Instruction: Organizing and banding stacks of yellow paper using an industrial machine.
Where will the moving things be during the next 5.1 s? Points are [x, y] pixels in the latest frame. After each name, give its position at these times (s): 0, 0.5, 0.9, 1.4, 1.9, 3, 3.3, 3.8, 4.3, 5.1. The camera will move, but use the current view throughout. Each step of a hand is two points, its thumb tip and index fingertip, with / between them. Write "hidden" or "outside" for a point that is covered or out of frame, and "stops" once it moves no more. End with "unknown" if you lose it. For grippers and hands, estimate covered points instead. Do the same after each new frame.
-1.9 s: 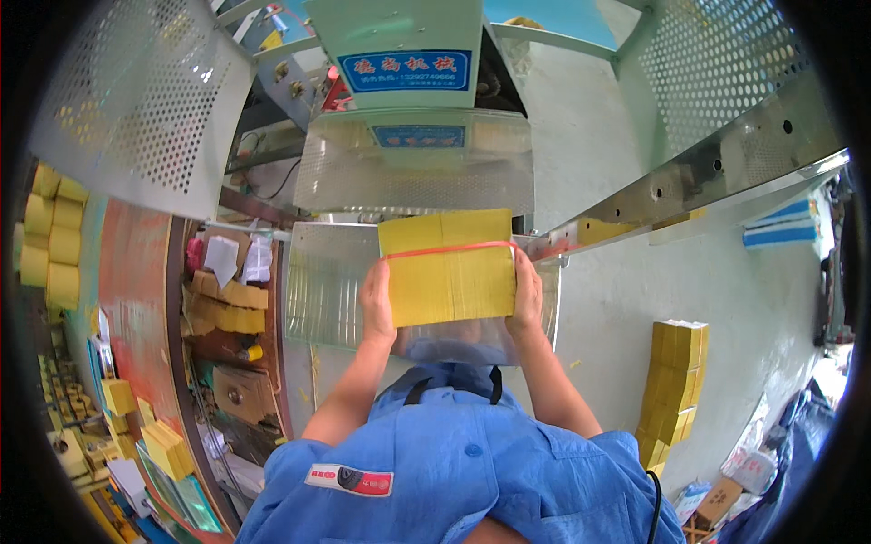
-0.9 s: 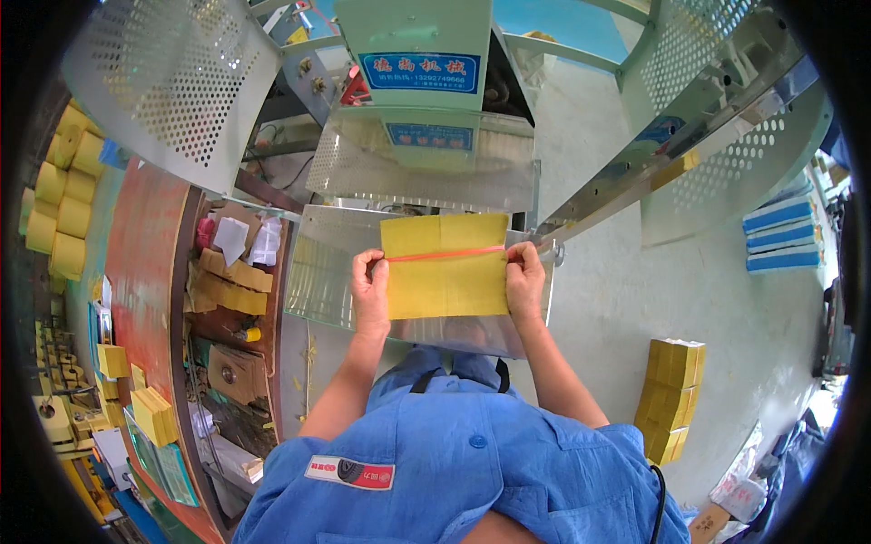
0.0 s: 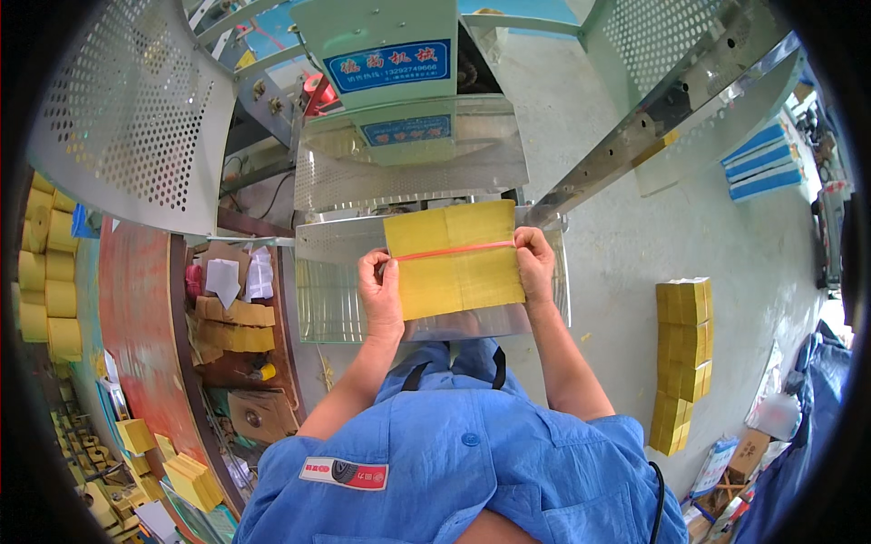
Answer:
yellow paper bundle with red band: [453, 258] [451, 259] [471, 318] [622, 425] [679, 470] [691, 416] [685, 413] [687, 416] [693, 412] [693, 412]
left hand: [391, 261]/[389, 259] [382, 257]/[391, 253] [414, 297]/[427, 291] [619, 389]/[621, 385] [697, 432]/[690, 434] [692, 408]/[693, 397] [685, 408]/[690, 396] [689, 407]/[696, 396] [705, 427]/[710, 423] [741, 501]/[741, 501]
right hand: [518, 251]/[517, 247] [516, 236]/[502, 229] [535, 312]/[527, 301] [646, 447]/[647, 431] [676, 497]/[675, 485] [689, 435]/[685, 432] [682, 426]/[679, 427] [684, 427]/[679, 427] [692, 425]/[691, 424] [752, 431]/[751, 424]

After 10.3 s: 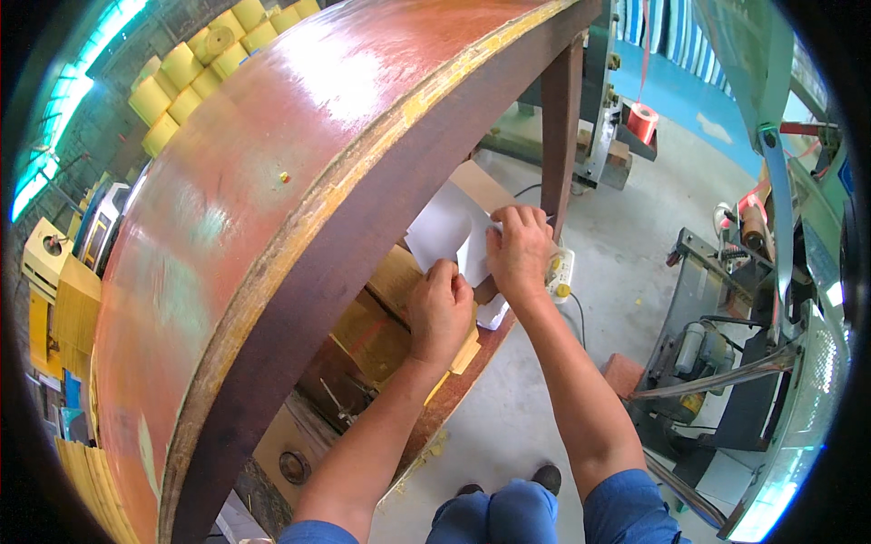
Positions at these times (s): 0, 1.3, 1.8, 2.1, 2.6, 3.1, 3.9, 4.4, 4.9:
white paper sheet: [438, 228] [474, 252] [476, 263] [474, 268] [476, 261] [807, 136] hidden hidden outside
white paper sheet: [476, 245] [494, 223] [495, 219] [494, 220] [487, 210] [734, 310] hidden outside outside
left hand: [459, 276]/[454, 277] [456, 251]/[445, 232] [472, 227]/[473, 234] [472, 228]/[473, 235] [469, 250]/[468, 251] [538, 495]/[529, 405] unknown
right hand: [494, 232]/[500, 220] [502, 248]/[507, 245] [496, 256]/[502, 255] [497, 256]/[503, 255] [486, 247]/[502, 229] [655, 406]/[653, 419] unknown

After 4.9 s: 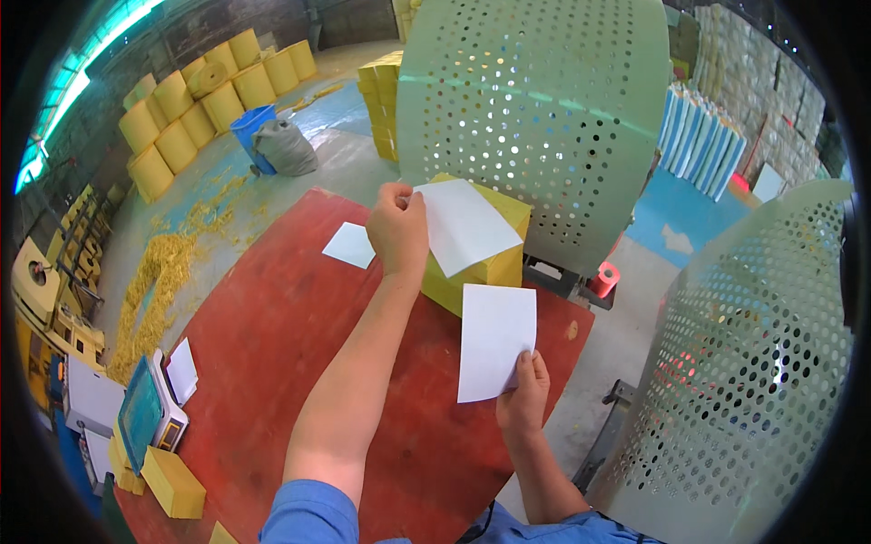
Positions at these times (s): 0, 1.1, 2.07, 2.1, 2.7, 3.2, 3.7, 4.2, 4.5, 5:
thick stack of yellow paper: [470, 265] [470, 265] [460, 322] [458, 339] outside outside outside outside outside outside
white paper sheet: [465, 224] [471, 214] [463, 285] [460, 310] outside outside hidden hidden hidden hidden
white paper sheet: [495, 340] [525, 321] [500, 328] [499, 347] [482, 505] [459, 532] outside outside outside hidden
left hand: [411, 198]/[409, 196] [423, 192]/[419, 191] [449, 285]/[449, 265] [443, 311]/[443, 285] outside outside outside outside outside outside
right hand: [525, 352]/[515, 358] [537, 342]/[531, 331] [521, 329]/[516, 334] [519, 349]/[515, 354] [483, 528]/[470, 522] outside/[453, 536] outside outside outside outside

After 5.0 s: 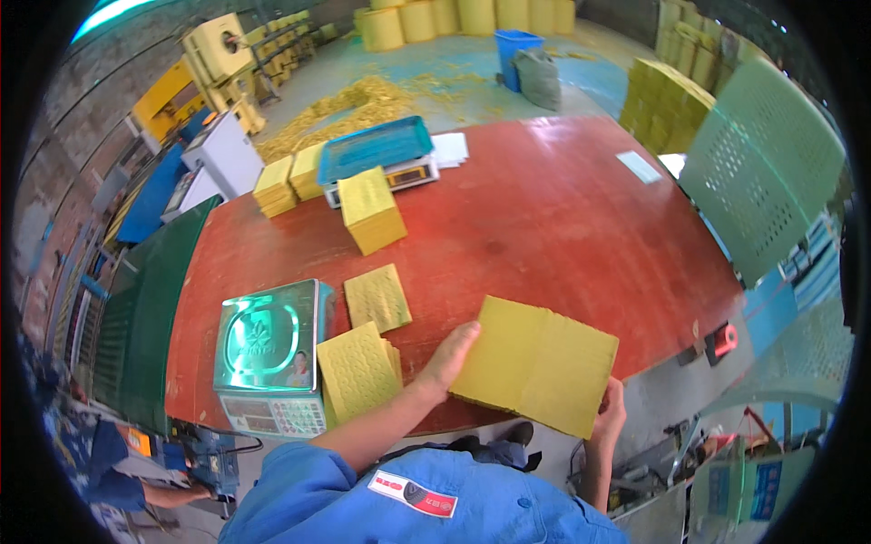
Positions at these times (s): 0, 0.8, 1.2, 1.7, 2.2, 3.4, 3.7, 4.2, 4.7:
thick stack of yellow paper: [535, 364] [608, 502] outside outside outside outside stops
left hand: [474, 326]/[495, 330] [574, 454]/[591, 463] outside outside outside outside outside/[660, 541] outside outside
right hand: [583, 395]/[592, 382] [633, 528]/[643, 511] outside outside outside outside outside stops

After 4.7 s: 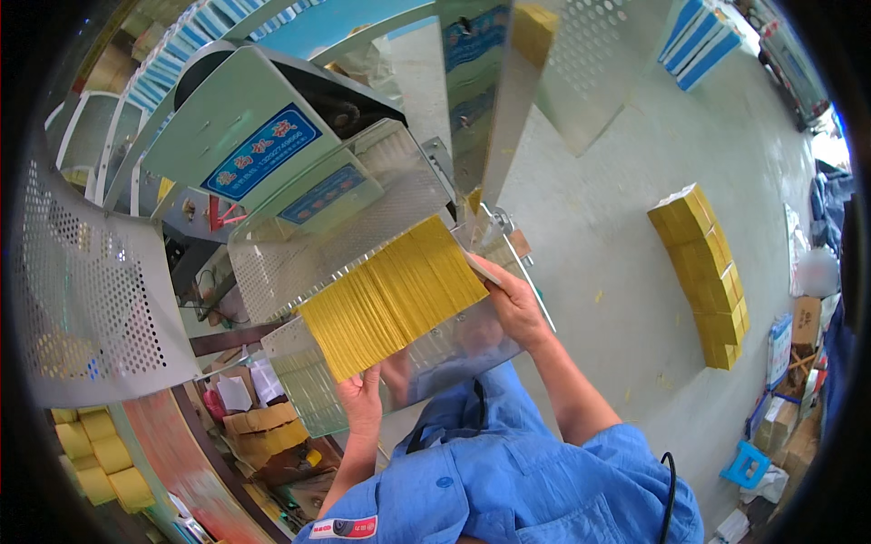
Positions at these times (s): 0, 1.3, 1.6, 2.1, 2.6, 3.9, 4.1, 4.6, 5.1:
thick stack of yellow paper: [393, 298] [390, 311] [401, 318] [405, 317] [396, 317] [375, 253] [374, 253] [375, 254] [386, 248]
left hand: [375, 364]/[358, 345] [355, 350]/[332, 328] [322, 331]/[333, 320] [331, 340]/[339, 322] [327, 353]/[337, 324] [315, 286]/[323, 260] [318, 287]/[321, 263] [323, 287]/[328, 268] [337, 281]/[345, 265]
right hand: [488, 284]/[468, 259] [474, 279]/[460, 265] [464, 274]/[456, 272] [472, 273]/[461, 266] [463, 282]/[454, 255] [436, 212]/[425, 194] [434, 214]/[423, 194] [432, 218]/[422, 197] [441, 210]/[426, 210]

